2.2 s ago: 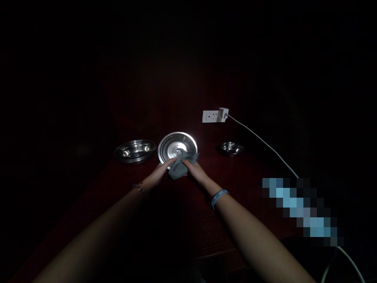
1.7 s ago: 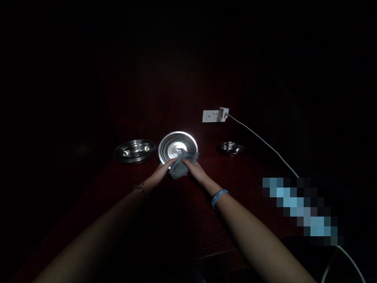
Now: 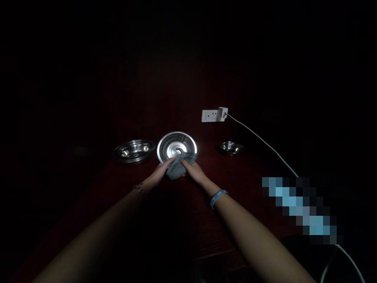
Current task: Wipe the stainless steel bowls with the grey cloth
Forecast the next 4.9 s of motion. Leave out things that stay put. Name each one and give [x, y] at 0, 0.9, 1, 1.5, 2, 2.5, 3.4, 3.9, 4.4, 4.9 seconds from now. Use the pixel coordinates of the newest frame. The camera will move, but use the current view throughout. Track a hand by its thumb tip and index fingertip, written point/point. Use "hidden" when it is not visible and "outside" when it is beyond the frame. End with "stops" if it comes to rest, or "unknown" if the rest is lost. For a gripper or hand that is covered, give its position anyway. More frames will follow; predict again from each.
grey cloth: [179, 165] [179, 165] [179, 165] [179, 165] [179, 165] [178, 166] [179, 166] [180, 166] [187, 161] [187, 162]
right hand: [181, 160]/[179, 162] [181, 160]/[178, 162] [180, 160]/[178, 162] [181, 160]/[178, 161] [180, 160]/[178, 162] [180, 160]/[177, 162] [180, 160]/[178, 163] [181, 159]/[180, 161] [188, 155]/[187, 158] [188, 157]/[186, 159]

